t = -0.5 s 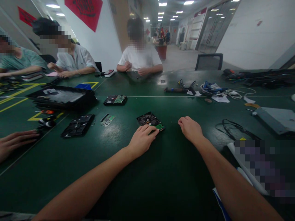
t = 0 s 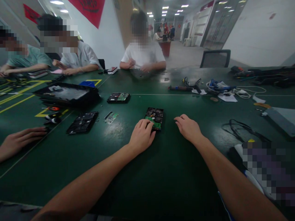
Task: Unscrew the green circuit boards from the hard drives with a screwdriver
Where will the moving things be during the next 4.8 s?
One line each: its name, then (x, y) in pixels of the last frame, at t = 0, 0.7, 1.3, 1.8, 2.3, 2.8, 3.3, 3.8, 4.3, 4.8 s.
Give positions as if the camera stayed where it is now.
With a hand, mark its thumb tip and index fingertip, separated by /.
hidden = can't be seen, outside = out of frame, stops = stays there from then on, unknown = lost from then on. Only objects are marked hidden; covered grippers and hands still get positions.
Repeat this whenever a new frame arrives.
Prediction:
black hard drive with green circuit board: (154, 119) (154, 121) (154, 120) (152, 122) (163, 129) stops
black and yellow screwdriver: hidden (182, 123) (182, 124) (189, 124) (196, 124) (197, 125) (198, 123) (193, 124) (200, 122) (205, 124)
left hand: (155, 132)/(155, 125) (164, 133)/(155, 127) (157, 130)/(153, 124) (150, 132)/(148, 121) (156, 140)/(158, 127) (157, 142)/(160, 129) stops
right hand: (177, 122)/(175, 120) (179, 123)/(178, 120) (177, 122)/(180, 122) (186, 120)/(187, 122) (190, 124)/(190, 125) (190, 124)/(190, 125) (191, 123)/(190, 122) (188, 123)/(187, 124) (195, 123)/(194, 124) (197, 125)/(198, 126)

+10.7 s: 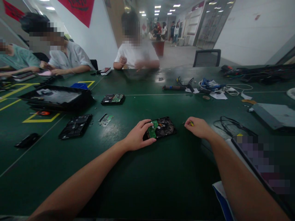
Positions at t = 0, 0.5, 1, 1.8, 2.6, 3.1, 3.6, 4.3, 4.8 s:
black hard drive with green circuit board: (159, 128) (160, 129) (160, 129) (160, 129) (160, 128) (161, 130) (169, 143) stops
black and yellow screwdriver: (191, 123) (191, 123) (191, 124) (191, 123) (191, 123) (191, 123) (185, 123) (174, 133) (175, 133)
left hand: (155, 140)/(155, 124) (155, 140)/(155, 124) (155, 140)/(154, 124) (155, 141)/(154, 122) (154, 141)/(154, 123) (154, 144)/(156, 124) (157, 156)/(164, 134) (158, 157)/(164, 134) unknown
right hand: (187, 125)/(187, 126) (186, 124)/(186, 125) (187, 125)/(187, 125) (186, 123)/(187, 124) (186, 123)/(186, 124) (187, 123)/(187, 124) (179, 123)/(178, 125) (170, 134)/(169, 136) (170, 134)/(169, 135)

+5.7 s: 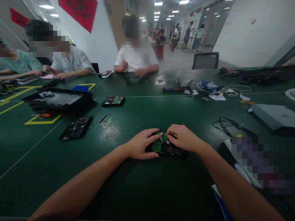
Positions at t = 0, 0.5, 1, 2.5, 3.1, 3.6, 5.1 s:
black hard drive with green circuit board: (168, 145) (168, 144) (166, 142) (163, 133) (164, 133) (163, 133) (169, 137)
black and yellow screwdriver: (174, 134) (177, 127) (182, 119) (181, 115) (181, 114) (181, 115) (179, 117)
left hand: (157, 157)/(163, 135) (157, 157)/(163, 135) (156, 155)/(161, 134) (157, 147)/(157, 126) (156, 148)/(159, 128) (156, 147)/(158, 128) (161, 142)/(165, 132)
right hand: (169, 136)/(167, 137) (175, 126)/(172, 123) (180, 119)/(177, 109) (180, 117)/(182, 104) (179, 117)/(183, 103) (179, 118)/(183, 104) (174, 120)/(181, 106)

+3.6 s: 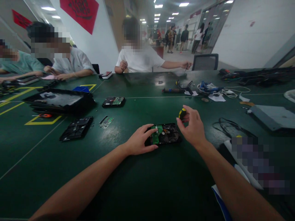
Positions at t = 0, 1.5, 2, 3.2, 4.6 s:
black hard drive with green circuit board: (164, 134) (169, 138) stops
black and yellow screwdriver: (181, 116) (179, 118) (178, 119) (175, 118) (176, 118)
left hand: (156, 148)/(158, 129) (162, 143)/(165, 133) stops
right hand: (179, 119)/(183, 105) (175, 121)/(181, 107) (176, 122)/(180, 107) (174, 122)/(175, 108) (174, 123)/(178, 107)

